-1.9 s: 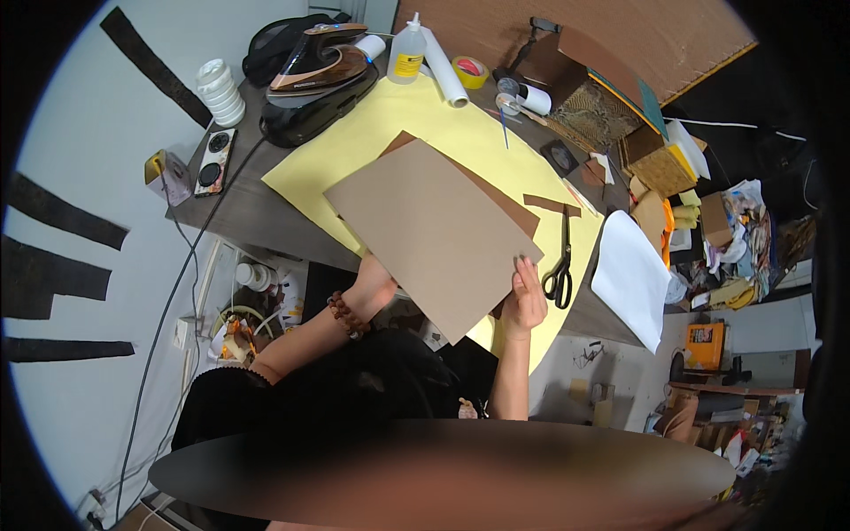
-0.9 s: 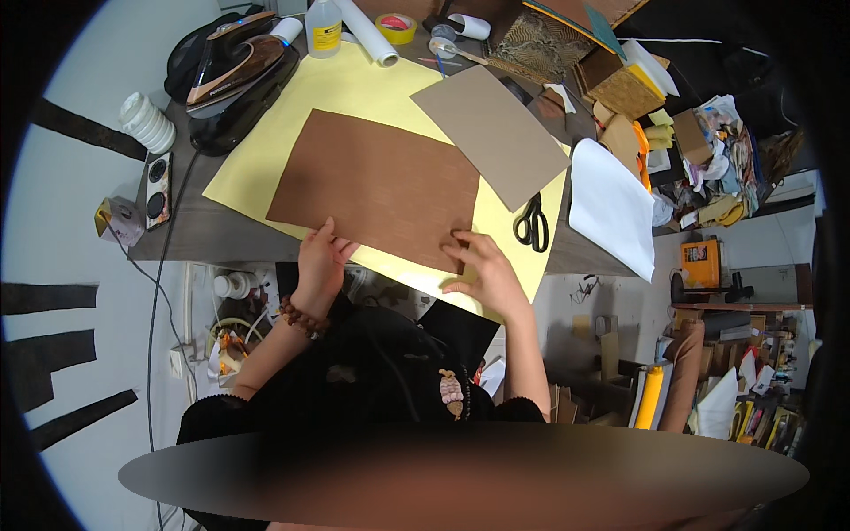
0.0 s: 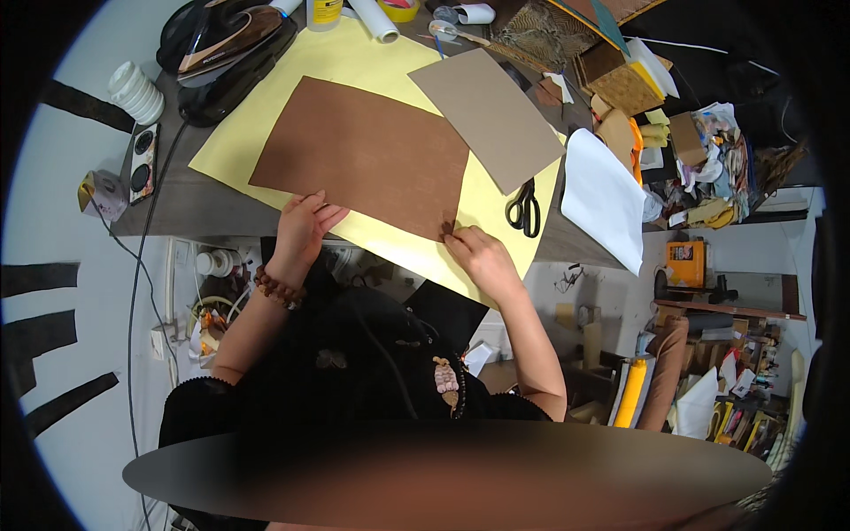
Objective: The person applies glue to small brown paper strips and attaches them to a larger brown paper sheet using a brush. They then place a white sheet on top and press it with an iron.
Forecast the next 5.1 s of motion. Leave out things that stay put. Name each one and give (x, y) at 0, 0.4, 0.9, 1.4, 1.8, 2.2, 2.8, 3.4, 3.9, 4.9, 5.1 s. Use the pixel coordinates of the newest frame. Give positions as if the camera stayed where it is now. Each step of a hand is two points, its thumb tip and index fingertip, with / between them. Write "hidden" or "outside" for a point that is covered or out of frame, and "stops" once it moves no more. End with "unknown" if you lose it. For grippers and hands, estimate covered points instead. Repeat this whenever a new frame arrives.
brown patterned sheet with white backing: (363, 154) (371, 155) (344, 145) (333, 140) (333, 139) (334, 140) (325, 163) (422, 155) (433, 166) (365, 154) (362, 153)
left hand: (320, 191)/(328, 184) (305, 163)/(323, 153) (291, 230)/(304, 211) (277, 220)/(297, 208) (279, 221)/(297, 207) (285, 223)/(297, 207) (246, 178)/(265, 182) (500, 173)/(500, 175) (365, 95)/(360, 68) (434, 155)/(423, 169) (436, 167)/(418, 175)
right hand: (461, 254)/(454, 239) (401, 263)/(402, 261) (301, 226)/(301, 226) (294, 224)/(291, 223) (291, 225)/(289, 225) (293, 225)/(292, 225) (395, 151)/(388, 148) (504, 194)/(487, 179) (505, 193)/(499, 186) (453, 168)/(468, 166) (450, 180)/(477, 167)

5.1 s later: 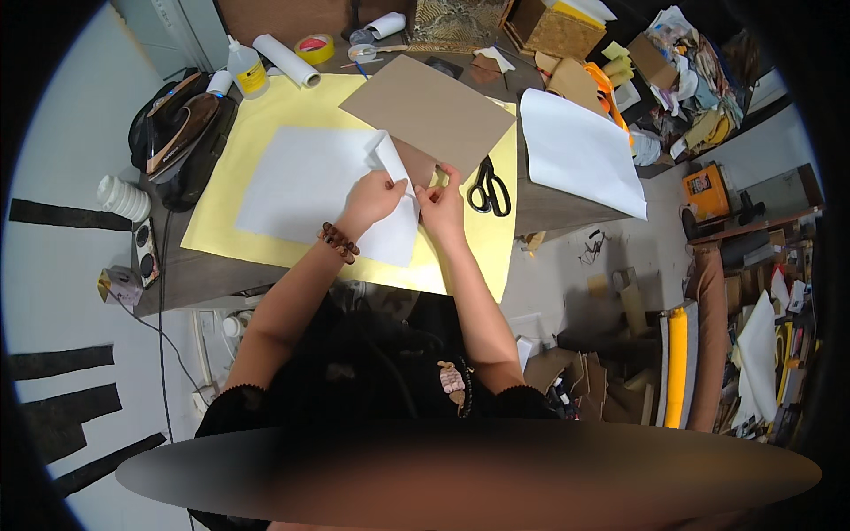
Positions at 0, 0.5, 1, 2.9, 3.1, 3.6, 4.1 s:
brown patterned sheet with white backing: (332, 190) (325, 179) (332, 187) (338, 197) (338, 198) (305, 194) (286, 200)
black and copper iron: (181, 130) (181, 130) (181, 130) (181, 130) (189, 131) (175, 102) (347, 177)
left hand: (403, 181)/(391, 193) (366, 173)/(367, 188) (400, 212)/(382, 216) (284, 207)/(249, 190) (299, 212)/(268, 195) (243, 219)/(234, 221) (281, 215)/(261, 192)
right hand: (418, 188)/(441, 167) (421, 191)/(440, 167) (408, 218)/(432, 187) (214, 88)/(199, 83) (190, 96)/(163, 98) (179, 76)/(193, 46) (330, 147)/(339, 116)

